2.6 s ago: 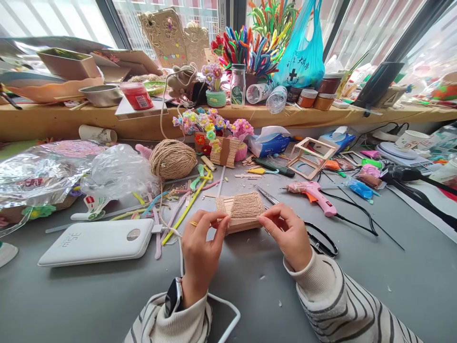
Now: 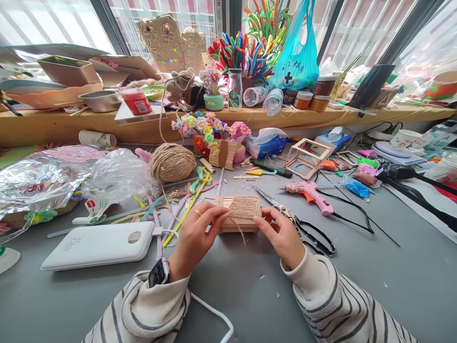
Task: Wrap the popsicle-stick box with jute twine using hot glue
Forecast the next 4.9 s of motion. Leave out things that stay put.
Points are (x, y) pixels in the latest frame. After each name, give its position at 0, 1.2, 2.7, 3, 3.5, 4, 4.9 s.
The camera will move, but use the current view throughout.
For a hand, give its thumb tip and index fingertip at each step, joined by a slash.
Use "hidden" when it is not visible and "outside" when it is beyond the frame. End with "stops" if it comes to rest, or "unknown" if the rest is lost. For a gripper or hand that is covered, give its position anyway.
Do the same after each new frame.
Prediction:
jute twine strand: (236, 225) (245, 218) stops
left hand: (222, 214)/(227, 212) (224, 218)/(229, 217) (236, 218)/(225, 200) (235, 216)/(226, 201) (235, 216)/(225, 202) (235, 216)/(225, 202) (238, 227)/(225, 200)
right hand: (256, 218)/(255, 218) (263, 218)/(260, 220) (260, 213)/(262, 222) (259, 212)/(266, 218) (262, 208)/(260, 221) (258, 211)/(258, 222) (259, 212)/(260, 224)

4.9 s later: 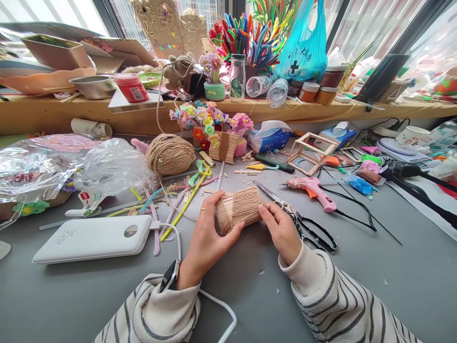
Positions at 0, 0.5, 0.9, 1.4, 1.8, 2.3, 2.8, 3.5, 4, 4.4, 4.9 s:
jute twine strand: (248, 214) (248, 213) (247, 212) (247, 213) (246, 213) (245, 213) (248, 213) (247, 214) (189, 211) (207, 202) (167, 201)
left hand: (238, 222)/(226, 194) (235, 225)/(240, 223) (231, 217)/(233, 216) (234, 213)/(226, 195) (235, 214)/(225, 196) (238, 214)/(226, 197) (238, 214)/(225, 195) (230, 222)/(225, 225) (191, 204)/(189, 208) (227, 217)/(210, 187) (236, 224)/(215, 192)
right hand: (261, 207)/(261, 219) (260, 207)/(261, 219) (260, 207)/(262, 219) (260, 206)/(262, 220) (255, 210)/(259, 219) (249, 210)/(256, 217) (258, 205)/(259, 219) (261, 203)/(261, 217) (320, 185)/(323, 195) (305, 193)/(316, 195) (301, 192)/(314, 192)

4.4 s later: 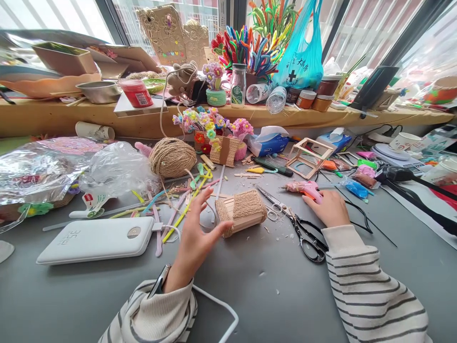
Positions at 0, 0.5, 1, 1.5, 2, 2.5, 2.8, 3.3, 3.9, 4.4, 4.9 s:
pink hot glue gun: (310, 191) (309, 183) (284, 194) (281, 195) (281, 195) (284, 195) (285, 195) (288, 194) (290, 193) (293, 192) (296, 191)
jute twine strand: (208, 204) (170, 202) stops
left hand: (229, 218)/(212, 190) (237, 226)/(216, 195) (241, 226)/(216, 194) stops
right hand: (304, 196)/(314, 198) (300, 195)/(312, 195) (278, 205)/(288, 199) (276, 206)/(284, 204) (278, 207)/(286, 203) (280, 206)/(287, 204) (281, 206)/(289, 203) (284, 205)/(291, 202) (287, 203)/(294, 204) (290, 202)/(297, 202) (292, 202)/(300, 201)

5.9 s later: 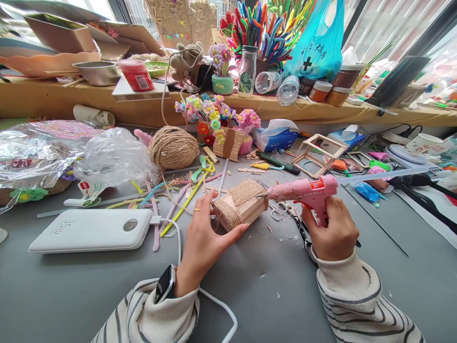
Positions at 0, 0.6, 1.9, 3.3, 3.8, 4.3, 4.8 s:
pink hot glue gun: (311, 191) (316, 192) (319, 193) (316, 195) (320, 194) stops
right hand: (304, 201)/(313, 199) (311, 203)/(317, 197) (315, 202)/(320, 199) (313, 205)/(314, 198) (317, 205)/(319, 194) (319, 206)/(324, 192) (312, 207)/(319, 200)

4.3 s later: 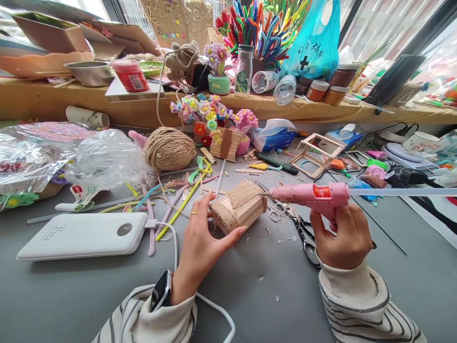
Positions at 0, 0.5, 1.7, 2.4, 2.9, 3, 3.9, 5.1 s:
twine-wrapped popsicle-stick box: (238, 207) (238, 206) (238, 207) (238, 207) (239, 207) (238, 207) (231, 210) (237, 216)
pink hot glue gun: (320, 196) (319, 198) (315, 198) (320, 197) (321, 197) (321, 197) (317, 201) (317, 186)
jute twine strand: (166, 197) (166, 197) (166, 197) (166, 197) (166, 197) (166, 197) (178, 183) (186, 183)
left hand: (240, 226)/(215, 192) (239, 226)/(215, 192) (240, 226)/(215, 192) (240, 225)/(215, 193) (240, 226)/(215, 193) (239, 225)/(214, 193) (233, 222)/(198, 187) (227, 223)/(201, 188)
right hand: (317, 207)/(322, 193) (310, 208)/(317, 201) (312, 207)/(312, 203) (315, 209)/(319, 198) (316, 207)/(325, 195) (316, 208)/(326, 195) (315, 211)/(323, 196) (309, 193)/(319, 194)

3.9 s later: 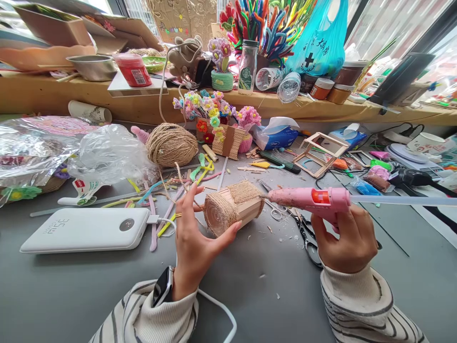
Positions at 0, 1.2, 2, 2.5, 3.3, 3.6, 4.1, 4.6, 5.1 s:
pink hot glue gun: (321, 200) (320, 185) (315, 192) (320, 194) stops
jute twine strand: (181, 179) (188, 180) (176, 175) (254, 235) (244, 219) (244, 223) (244, 219) stops
left hand: (235, 219)/(200, 184) (229, 221)/(204, 185) (191, 212)/(188, 190) (223, 240)/(238, 235) (220, 223)/(226, 217) (228, 222)/(228, 224) (225, 222)/(225, 224) (227, 224)/(229, 225) (227, 220)/(226, 223)
right hand: (318, 210)/(327, 195) (311, 192)/(321, 194) (312, 192)/(324, 191) (264, 246)/(262, 212) (262, 227)/(259, 227) (260, 223)/(258, 226) (273, 204)/(269, 197) (266, 205)/(254, 210) (259, 216)/(253, 210)

